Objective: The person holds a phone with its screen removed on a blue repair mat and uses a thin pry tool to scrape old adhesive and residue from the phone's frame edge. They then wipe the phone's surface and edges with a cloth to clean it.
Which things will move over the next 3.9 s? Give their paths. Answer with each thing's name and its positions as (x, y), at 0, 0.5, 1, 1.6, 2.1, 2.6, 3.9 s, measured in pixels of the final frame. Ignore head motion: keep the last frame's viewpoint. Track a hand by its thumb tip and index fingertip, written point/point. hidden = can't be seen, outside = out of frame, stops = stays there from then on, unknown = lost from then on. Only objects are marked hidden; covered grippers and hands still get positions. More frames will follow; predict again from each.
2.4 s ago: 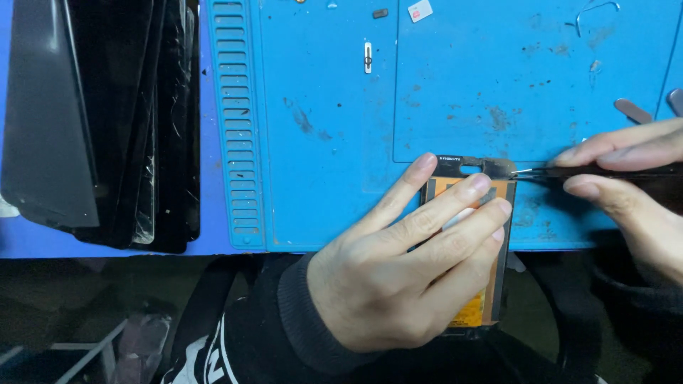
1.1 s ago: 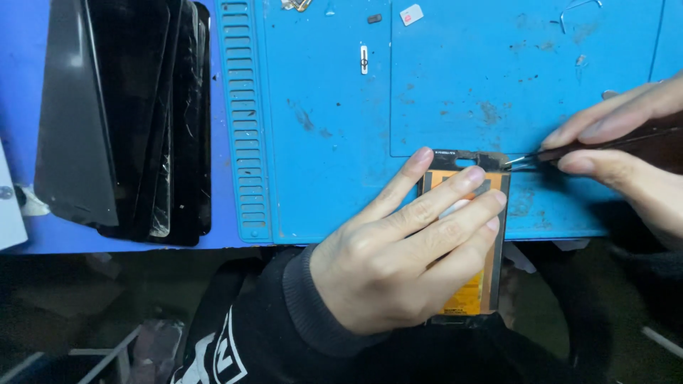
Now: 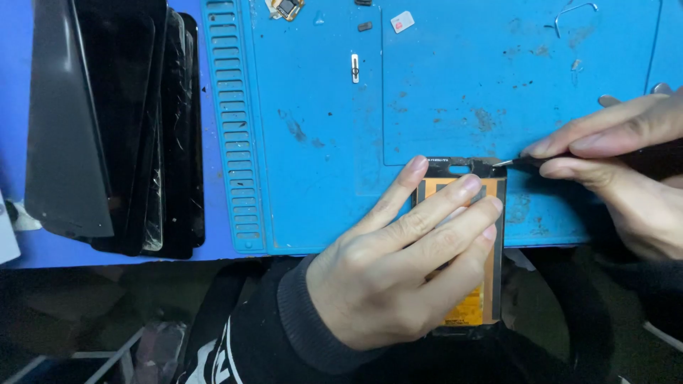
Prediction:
phone display panel with orange backing: (460, 245) (457, 251) (459, 253) (460, 256) (497, 202) (570, 219) (572, 249)
black curved tweezers: (598, 159) (602, 141) (601, 124) (658, 139) outside outside outside
left hand: (475, 261)/(482, 237) (464, 263)/(479, 238) (467, 264)/(481, 243) (484, 340)/(487, 236) (538, 326)/(526, 132) (602, 300)/(671, 259) outside
right hand: (549, 164)/(561, 169) (541, 138)/(582, 142) (551, 131)/(587, 133) (638, 131)/(619, 129) outside (596, 170)/(616, 155) (571, 307)/(589, 257)

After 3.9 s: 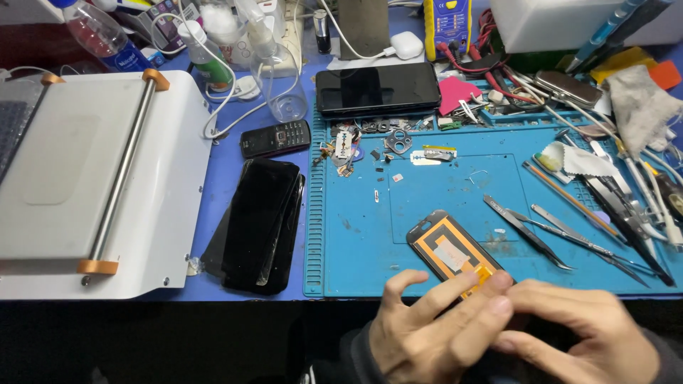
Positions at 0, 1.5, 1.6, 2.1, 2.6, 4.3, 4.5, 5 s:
phone display panel with orange backing: (459, 259) (459, 259) (475, 261) (467, 269) (455, 270) (438, 233) (431, 250) (432, 248)
thin metal pry tool: (582, 242) (582, 242) (582, 242) (582, 242) (582, 242) (574, 287) (551, 280) (537, 290)
left hand: (478, 328)/(484, 299) (446, 301)/(457, 278) (473, 311)/(480, 288) (471, 313)/(480, 296) (474, 313)/(484, 287) (460, 284)/(460, 258) (465, 285)/(471, 263) (457, 283)/(467, 263)

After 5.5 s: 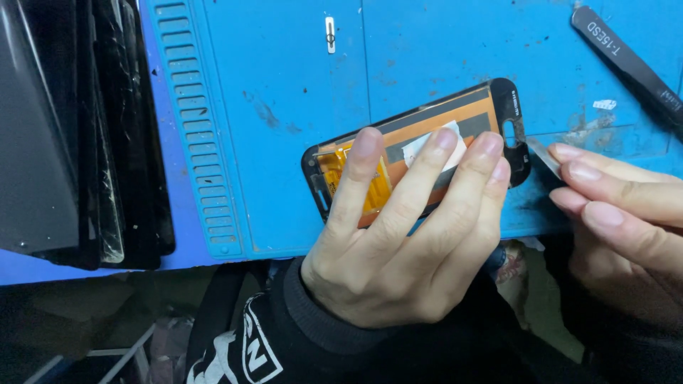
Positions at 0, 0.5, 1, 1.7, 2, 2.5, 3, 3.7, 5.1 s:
phone display panel with orange backing: (416, 158) (409, 158) (410, 158) (408, 160) (402, 158) (402, 159) (402, 163) (405, 165) (420, 170)
thin metal pry tool: (608, 205) (599, 204) (597, 211) (602, 211) (590, 211) (591, 213) (596, 216) (608, 224) (621, 237)
left hand: (462, 201)/(487, 172) (459, 201)/(479, 172) (454, 201)/(479, 173) (459, 200)/(479, 174) (459, 199)/(481, 169) (458, 200)/(481, 170) (457, 200)/(477, 171) (463, 203)/(485, 170) (482, 208)/(506, 172)
right hand: (583, 205)/(611, 205) (583, 200)/(621, 202) (569, 193)/(606, 205) (577, 194)/(615, 201) (554, 188)/(579, 211) (560, 189)/(587, 211) (556, 186)/(583, 210) (555, 184)/(581, 205) (547, 185)/(571, 182)

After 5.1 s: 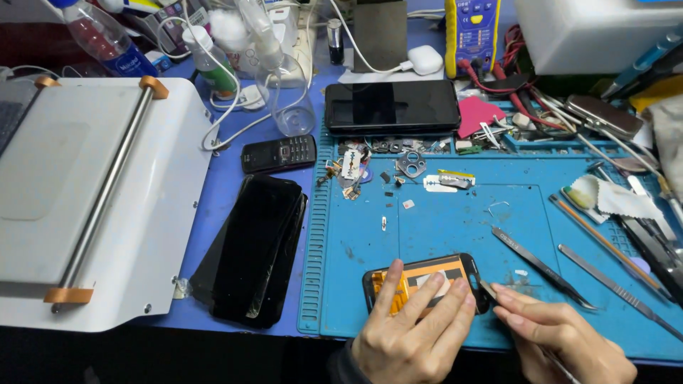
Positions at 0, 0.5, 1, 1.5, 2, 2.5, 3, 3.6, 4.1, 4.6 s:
black curved tweezers: (541, 268) (541, 268) (540, 264) (584, 274) (587, 307) (574, 306) (559, 300) (558, 299) (560, 302) (582, 327)
thin metal pry tool: (531, 336) (602, 273) (598, 255) stops
left hand: (459, 313)/(468, 295) (460, 305)/(471, 289) (458, 306)/(471, 289) (457, 301)/(466, 286) (454, 300)/(460, 287) (454, 302)/(459, 289) (453, 302)/(460, 288) (455, 301)/(459, 291) (461, 303)/(463, 294) (482, 345)/(479, 299)
right hand: (501, 314)/(506, 308) (659, 324)/(668, 321) (549, 279)/(534, 254) (591, 283)/(584, 288) (568, 309)/(589, 308) (566, 313)/(586, 304) (554, 310)/(571, 294) (551, 304)/(580, 303) (555, 303)/(575, 300) (582, 316)/(577, 326)

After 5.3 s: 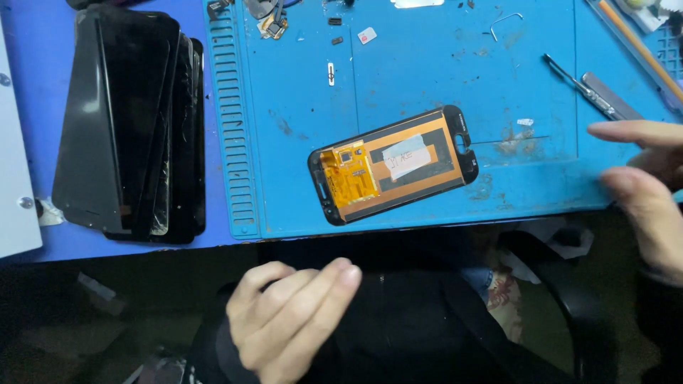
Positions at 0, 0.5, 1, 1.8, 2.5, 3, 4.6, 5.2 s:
black curved tweezers: (584, 165) (585, 133) stops
grey cleaning cloth: hidden hidden outside (401, 378) outside outside outside outside
right hand: (615, 169)/(613, 139) outside outside outside (410, 290)/(400, 264) outside outside unknown

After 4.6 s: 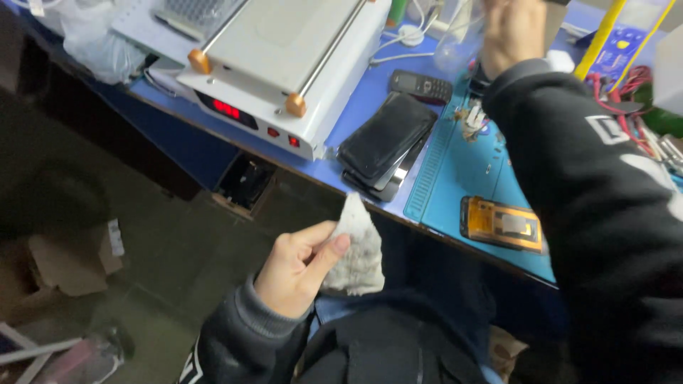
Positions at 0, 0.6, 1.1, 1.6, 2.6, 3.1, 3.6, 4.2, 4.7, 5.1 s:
phone display panel with orange backing: (504, 224) (504, 224) (504, 224) (504, 224) (518, 231) stops
grey cleaning cloth: (355, 251) (405, 241) (529, 255) (559, 275) (620, 265) (589, 247) (580, 245) (581, 239) (583, 239) (576, 229)
clear plastic spray bottle: (461, 37) (475, 19) hidden hidden hidden hidden hidden hidden hidden hidden
left hand: (347, 240)/(357, 246) (401, 231)/(407, 235) (538, 214)/(544, 201) (551, 244)/(553, 237) (548, 257)/(565, 232) (546, 242)/(551, 233) (550, 238)/(544, 239) (547, 242)/(545, 242) stops
right hand: (494, 0)/outside (500, 21)/outside (532, 259)/(513, 231) (601, 280)/(578, 276) (623, 279)/(614, 266) (590, 264)/(579, 248) (589, 267)/(568, 237) stops

